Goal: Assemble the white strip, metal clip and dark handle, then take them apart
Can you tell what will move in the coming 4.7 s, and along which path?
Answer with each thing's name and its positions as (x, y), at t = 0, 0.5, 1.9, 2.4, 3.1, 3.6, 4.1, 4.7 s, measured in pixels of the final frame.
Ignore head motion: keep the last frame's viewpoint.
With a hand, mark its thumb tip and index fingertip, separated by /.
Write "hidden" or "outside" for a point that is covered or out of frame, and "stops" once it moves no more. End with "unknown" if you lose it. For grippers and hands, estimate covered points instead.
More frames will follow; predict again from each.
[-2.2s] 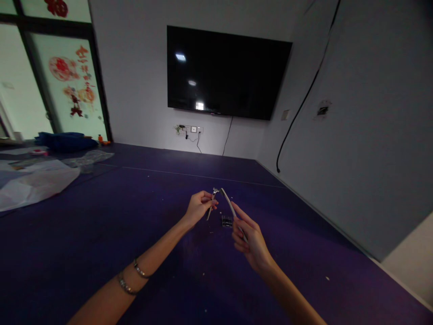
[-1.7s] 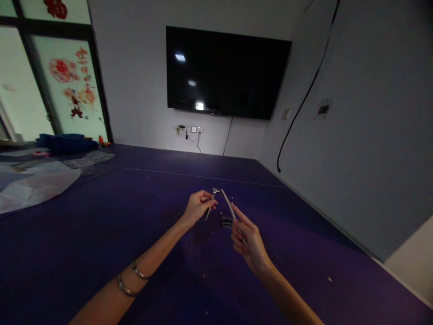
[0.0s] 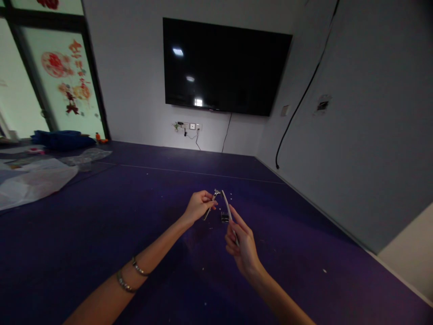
white toothbrush: (229, 209) (227, 209) (233, 211) (232, 211) (232, 211) (235, 209) (250, 199) (236, 202)
black and silver razor handle: (211, 205) (210, 204) (214, 207) (215, 208) (216, 207) (211, 204) (215, 196) (218, 202)
right hand: (231, 220)/(230, 206) (231, 221)/(230, 207) (233, 223)/(234, 210) (232, 224)/(233, 210) (232, 225)/(233, 211) (234, 220)/(236, 206) (246, 205)/(243, 199) (241, 208)/(237, 212)

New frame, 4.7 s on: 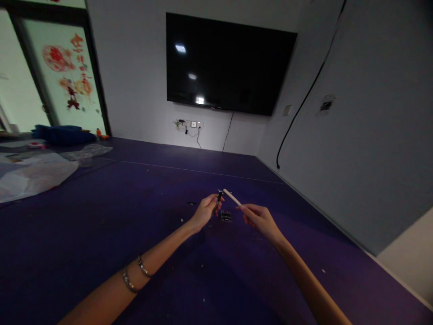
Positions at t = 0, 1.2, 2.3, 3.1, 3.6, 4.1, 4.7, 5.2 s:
white toothbrush: (236, 200) (240, 202) (240, 205) (246, 196) (226, 207) (226, 207) (223, 215) (221, 215)
black and silver razor handle: (219, 200) (220, 213) (219, 210) (219, 207) (217, 204) stops
left hand: (220, 197)/(223, 201) (224, 205)/(228, 209) (222, 203)/(226, 206) (223, 201)/(228, 203) (222, 201)/(223, 200) stops
right hand: (242, 207)/(237, 211) (245, 209)/(239, 210) (244, 210)/(239, 213) (250, 205)/(243, 202) (227, 216)/(222, 215) (225, 218)/(220, 220) (223, 222)/(219, 225) (222, 222)/(219, 226)

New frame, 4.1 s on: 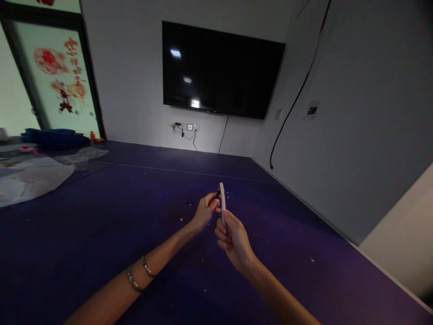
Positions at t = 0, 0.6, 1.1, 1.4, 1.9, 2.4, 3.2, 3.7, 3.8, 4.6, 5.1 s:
white toothbrush: (223, 204) (221, 211) (219, 211) (220, 210) (217, 212) (217, 208) (217, 209) (217, 209) (218, 206) stops

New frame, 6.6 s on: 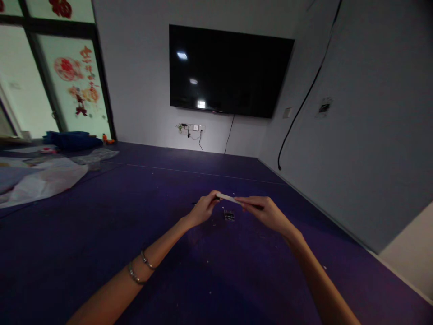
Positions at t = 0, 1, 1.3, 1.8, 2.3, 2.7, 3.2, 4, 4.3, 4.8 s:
white toothbrush: (231, 200) (234, 201) (237, 201) (236, 202) (238, 194) (232, 190) (229, 198) (232, 200) (233, 200) (236, 200)
black and silver razor handle: (214, 200) (215, 200) (216, 200) (216, 201) (214, 207) (216, 210) (218, 215) (221, 221) stops
left hand: (219, 201)/(225, 197) (220, 202)/(224, 200) (220, 202)/(225, 200) (220, 203)/(224, 200) (218, 200)/(218, 199) (219, 204)/(219, 204) (222, 209)/(221, 211) (225, 214)/(224, 214) stops
right hand: (246, 206)/(236, 199) (247, 207)/(238, 201) (248, 206)/(239, 201) (248, 207)/(238, 202) (247, 201)/(241, 197) (238, 195)/(234, 193) (235, 201)/(230, 199) (238, 201)/(234, 199) (240, 202)/(235, 200) (242, 203)/(237, 200)

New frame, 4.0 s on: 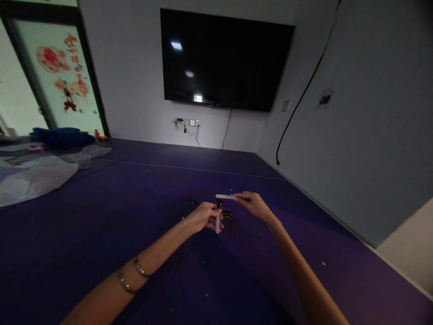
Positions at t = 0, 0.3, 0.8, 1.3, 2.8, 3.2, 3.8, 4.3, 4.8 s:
white toothbrush: (229, 197) (230, 198) (234, 198) (235, 200) (241, 183) (239, 189) (220, 232) (215, 235) (217, 234)
black and silver razor handle: (218, 219) (218, 219) (219, 220) (218, 219) (214, 201) (212, 197) (212, 198) (211, 199) (214, 202)
left hand: (223, 213)/(221, 212) (223, 212)/(222, 212) (224, 213)/(223, 212) (223, 213)/(222, 211) (220, 198)/(220, 194) (218, 194)/(219, 189) (218, 195)/(219, 190) (217, 195)/(219, 191) (220, 198)/(220, 194)
right hand: (236, 199)/(232, 196) (237, 199)/(232, 197) (240, 200)/(235, 198) (241, 202)/(236, 199) (247, 190)/(244, 185) (240, 193)/(238, 196) (221, 220)/(222, 221) (218, 223)/(219, 222) (229, 209)/(230, 211)

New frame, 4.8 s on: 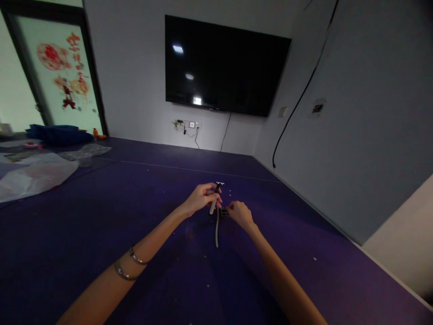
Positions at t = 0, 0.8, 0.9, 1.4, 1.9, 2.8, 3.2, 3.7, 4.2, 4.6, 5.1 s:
black and silver razor handle: (215, 200) (217, 206) (218, 205) (217, 206) (216, 206) (221, 205) (220, 208) stops
razor blade cartridge: hidden (227, 211) (227, 211) (232, 201) (231, 197) (226, 192) stops
left hand: (221, 196)/(221, 193) (224, 203)/(224, 199) (225, 203)/(224, 200) (222, 203)/(222, 200) (222, 202)/(221, 200) (228, 211)/(223, 207) (227, 211)/(219, 210) (226, 210)/(218, 210) (227, 210)/(218, 209) (226, 209)/(217, 210) (224, 207)/(216, 209)
right hand: (228, 208)/(228, 210) (228, 212)/(225, 211) (227, 212)/(225, 211) (233, 202)/(228, 201) (236, 200)/(229, 197) (232, 193)/(228, 190) (229, 193)/(225, 191) (227, 195)/(223, 190) (227, 195)/(227, 195) (228, 195)/(230, 196) (229, 196)/(230, 196)

